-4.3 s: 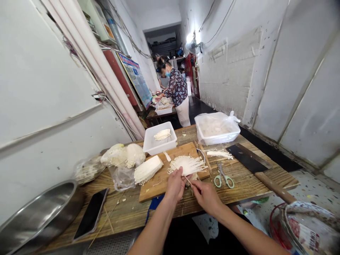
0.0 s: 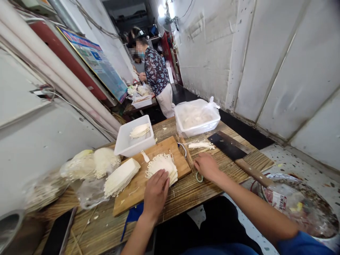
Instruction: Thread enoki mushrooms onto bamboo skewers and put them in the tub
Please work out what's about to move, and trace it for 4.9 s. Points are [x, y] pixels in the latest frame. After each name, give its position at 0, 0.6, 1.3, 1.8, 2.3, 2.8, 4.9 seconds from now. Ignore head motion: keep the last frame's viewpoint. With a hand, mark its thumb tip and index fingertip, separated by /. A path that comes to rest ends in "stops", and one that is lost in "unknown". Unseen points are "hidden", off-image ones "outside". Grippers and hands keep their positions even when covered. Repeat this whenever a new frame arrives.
flat enoki mushroom bunch: [161, 166] [161, 166] [161, 166] [161, 166] [163, 167] [154, 165] [171, 222]
bamboo skewer: hidden [194, 159] [183, 208] [184, 179] [158, 183] [138, 176] [208, 198]
left hand: [167, 180]/[169, 174] [161, 198]/[161, 187] [191, 216]/[195, 218] [160, 185]/[164, 177] [157, 184]/[162, 178] [151, 170]/[150, 161] [158, 211]/[163, 201]
right hand: [195, 163]/[198, 164] [197, 162]/[200, 167] [197, 223]/[192, 218] [186, 181]/[183, 182] [174, 171]/[171, 169] [152, 162]/[156, 161] [202, 207]/[185, 198]

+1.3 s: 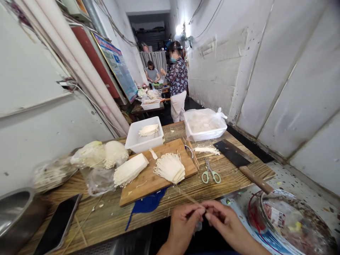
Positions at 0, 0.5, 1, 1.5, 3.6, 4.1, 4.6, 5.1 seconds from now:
flat enoki mushroom bunch: [170, 167] [170, 167] [171, 164] [163, 161] [180, 212] [181, 213] [181, 214] [183, 218]
bamboo skewer: [193, 200] [193, 177] [167, 178] [151, 168] [223, 186] [228, 188] [231, 190] [230, 199]
left hand: [200, 207]/[203, 211] [170, 180]/[173, 173] [168, 178]/[172, 173] [163, 165]/[163, 156] [174, 197]/[175, 191] [177, 198]/[179, 195] [180, 203]/[180, 197] [185, 211]/[185, 207]
right hand: [207, 213]/[201, 210] [195, 178]/[191, 179] [182, 169]/[179, 167] [165, 157]/[168, 157] [216, 195]/[201, 186] [220, 195]/[203, 189] [225, 194]/[207, 193] [230, 204]/[209, 201]

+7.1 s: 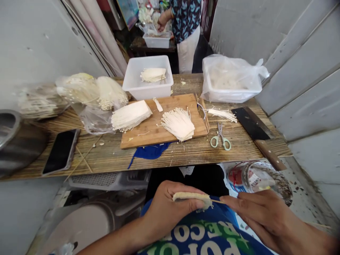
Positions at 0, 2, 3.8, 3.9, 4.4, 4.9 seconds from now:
flat enoki mushroom bunch: [193, 199] [202, 214] [207, 210] [207, 211] [207, 213] [206, 205]
bamboo skewer: [252, 210] hidden hidden [249, 215] [248, 220] [248, 211]
left hand: [206, 201]/[207, 197] [211, 217]/[216, 212] [206, 210]/[211, 206] [206, 211]/[212, 207] [209, 215]/[212, 212] [201, 201]/[206, 195]

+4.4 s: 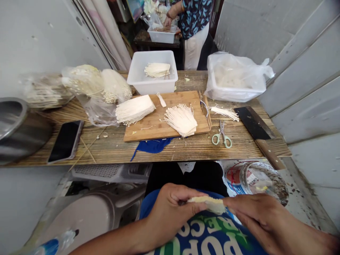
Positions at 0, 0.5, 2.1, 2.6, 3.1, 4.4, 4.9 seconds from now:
flat enoki mushroom bunch: [208, 204] [208, 196] hidden hidden [194, 192] [197, 195] [197, 173]
bamboo skewer: [247, 211] [248, 203] hidden hidden hidden [241, 195] [241, 179]
left hand: [210, 206]/[213, 203] [203, 193]/[208, 188] unknown
right hand: [232, 216]/[217, 220] [226, 202]/[222, 212] unknown

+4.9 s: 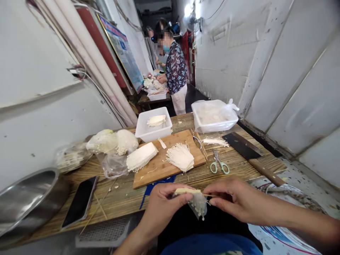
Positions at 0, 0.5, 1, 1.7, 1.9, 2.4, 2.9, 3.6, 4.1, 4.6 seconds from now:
flat enoki mushroom bunch: [193, 200] [199, 205] [200, 184] [207, 196] [202, 196] [192, 190] [180, 144] [188, 145] [190, 151] [190, 152]
bamboo skewer: [226, 198] [235, 199] [235, 189] [238, 195] [234, 192] [222, 185] [197, 169] [189, 179] stops
left hand: [193, 196]/[194, 191] [197, 196]/[194, 193] [192, 187]/[197, 171] [201, 195]/[204, 190] [196, 195]/[199, 185] [186, 182]/[186, 167] [169, 146]/[172, 141] [181, 144]/[183, 146] [179, 152]/[180, 151] [177, 151]/[180, 150]
right hand: [211, 199]/[206, 203] [226, 200]/[209, 199] [223, 188]/[210, 186] [222, 195]/[212, 199] [222, 194]/[208, 195] [218, 187]/[205, 185] [193, 163]/[187, 158] [182, 164]/[177, 164] [183, 166]/[179, 171] [184, 164]/[181, 171]

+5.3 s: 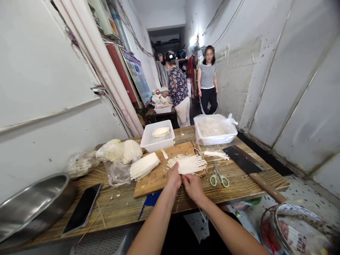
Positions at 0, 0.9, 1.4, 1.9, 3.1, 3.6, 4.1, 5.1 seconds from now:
flat enoki mushroom bunch: [190, 164] [191, 163] [190, 151] hidden [147, 121] [159, 131] stops
bamboo skewer: [192, 194] [188, 183] [197, 175] hidden [155, 128] [165, 136] [159, 134] hidden
right hand: [184, 178]/[181, 183] [188, 178]/[183, 182] [202, 186]/[199, 184] unknown

